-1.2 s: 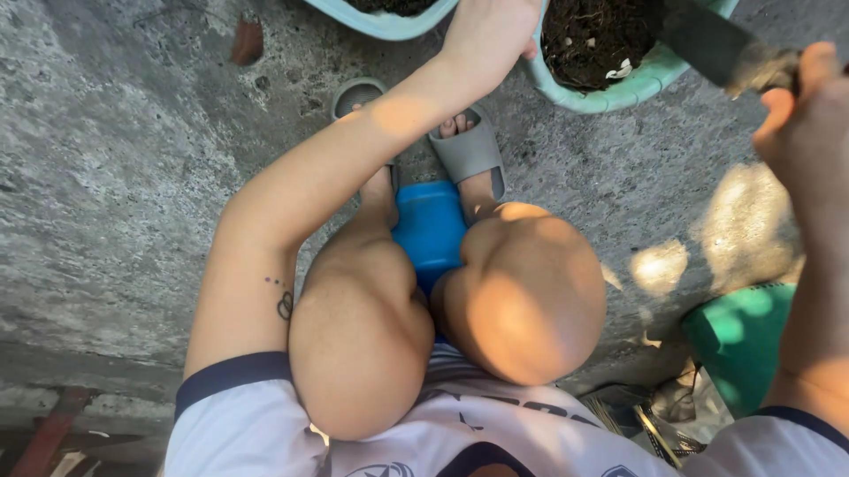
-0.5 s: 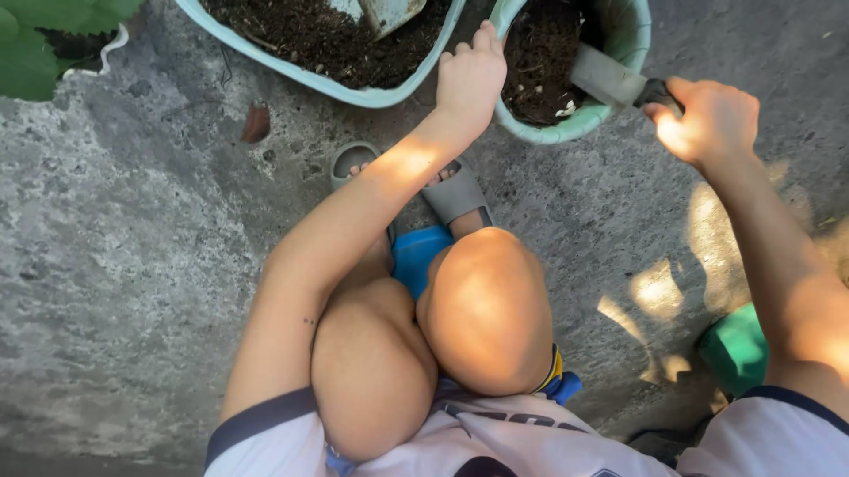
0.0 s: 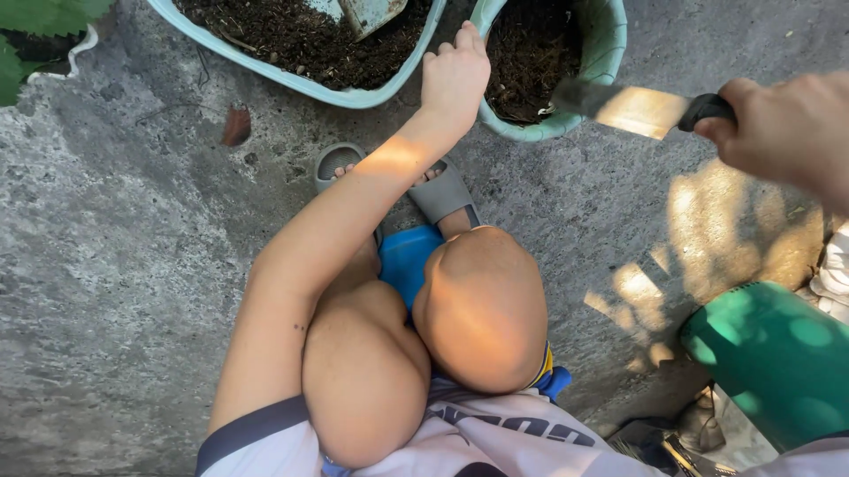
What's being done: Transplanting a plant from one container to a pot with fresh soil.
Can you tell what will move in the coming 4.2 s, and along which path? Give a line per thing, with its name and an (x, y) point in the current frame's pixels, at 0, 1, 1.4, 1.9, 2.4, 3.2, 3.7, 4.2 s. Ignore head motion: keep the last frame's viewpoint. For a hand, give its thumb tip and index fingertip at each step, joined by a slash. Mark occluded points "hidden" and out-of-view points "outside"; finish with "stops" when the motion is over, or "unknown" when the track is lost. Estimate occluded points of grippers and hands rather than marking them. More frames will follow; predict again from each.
broad-bladed knife with black handle: (659, 113) (639, 97) (622, 90) (648, 131) (601, 118) (557, 122) (582, 135) (578, 101)
left hand: (459, 71)/(465, 18) (459, 69)/(499, 6) (472, 85)/(509, 1) (456, 80)/outside (462, 83)/outside (463, 80)/outside (461, 78)/outside (465, 84)/outside
right hand: (704, 117)/(745, 102) (666, 107)/(693, 101) (644, 99)/(665, 90) (666, 145)/(694, 127) (630, 129)/(643, 115) (572, 143)/(586, 133) (608, 162)/(607, 160) (596, 116)/(624, 112)

